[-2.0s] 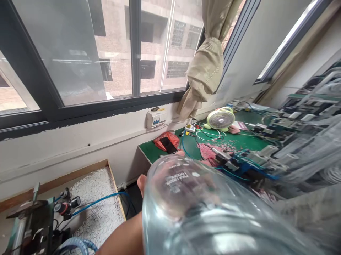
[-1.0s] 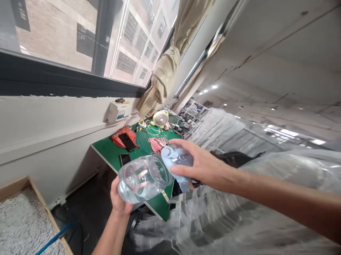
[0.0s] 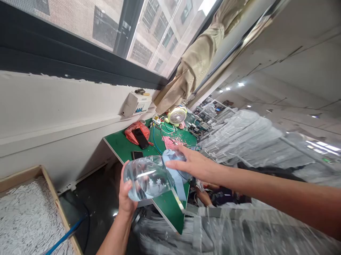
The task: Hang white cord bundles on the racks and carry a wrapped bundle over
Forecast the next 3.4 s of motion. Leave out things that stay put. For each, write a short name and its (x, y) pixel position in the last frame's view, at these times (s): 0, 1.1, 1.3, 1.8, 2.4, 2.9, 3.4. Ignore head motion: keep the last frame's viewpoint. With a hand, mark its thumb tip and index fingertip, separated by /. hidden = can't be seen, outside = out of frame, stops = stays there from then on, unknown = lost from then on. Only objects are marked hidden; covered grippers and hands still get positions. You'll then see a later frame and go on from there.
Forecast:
clear plastic water bottle: (147, 178) (139, 183) (139, 180) (139, 181) (131, 174) (127, 173) (126, 159)
light blue bottle lid with handle: (176, 165) (169, 173) (169, 172) (167, 174) (153, 163) (146, 158) (138, 142)
left hand: (130, 180)/(128, 163) (120, 178)/(128, 168) (120, 179)/(123, 165) (120, 179)/(125, 166) (115, 172)/(123, 165) (112, 168)/(120, 162) (106, 161)/(116, 153)
right hand: (167, 163)/(171, 152) (172, 183)/(166, 161) (165, 163)/(171, 168) (171, 176)/(165, 163) (152, 155)/(156, 149) (146, 168)/(139, 145) (132, 139)/(136, 130)

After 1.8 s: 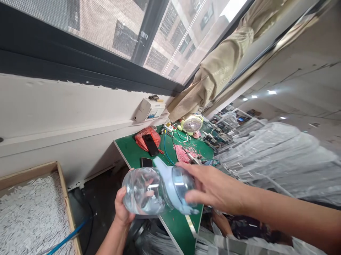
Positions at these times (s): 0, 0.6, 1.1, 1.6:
clear plastic water bottle: (146, 191) (139, 182) (134, 179) (134, 164)
light blue bottle lid with handle: (178, 188) (164, 173) (156, 167) (148, 149)
left hand: (127, 185)/(133, 172) (122, 177)/(131, 170) (120, 172)/(128, 167) (115, 165)/(125, 156)
right hand: (183, 192)/(177, 175) (162, 165)/(167, 158) (155, 179)/(149, 152) (143, 145)/(147, 135)

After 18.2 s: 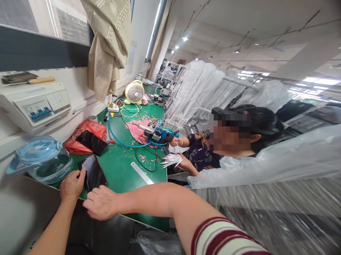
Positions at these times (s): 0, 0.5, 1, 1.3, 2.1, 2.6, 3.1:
right hand: (86, 215)/(88, 205) (95, 211)/(93, 206) stops

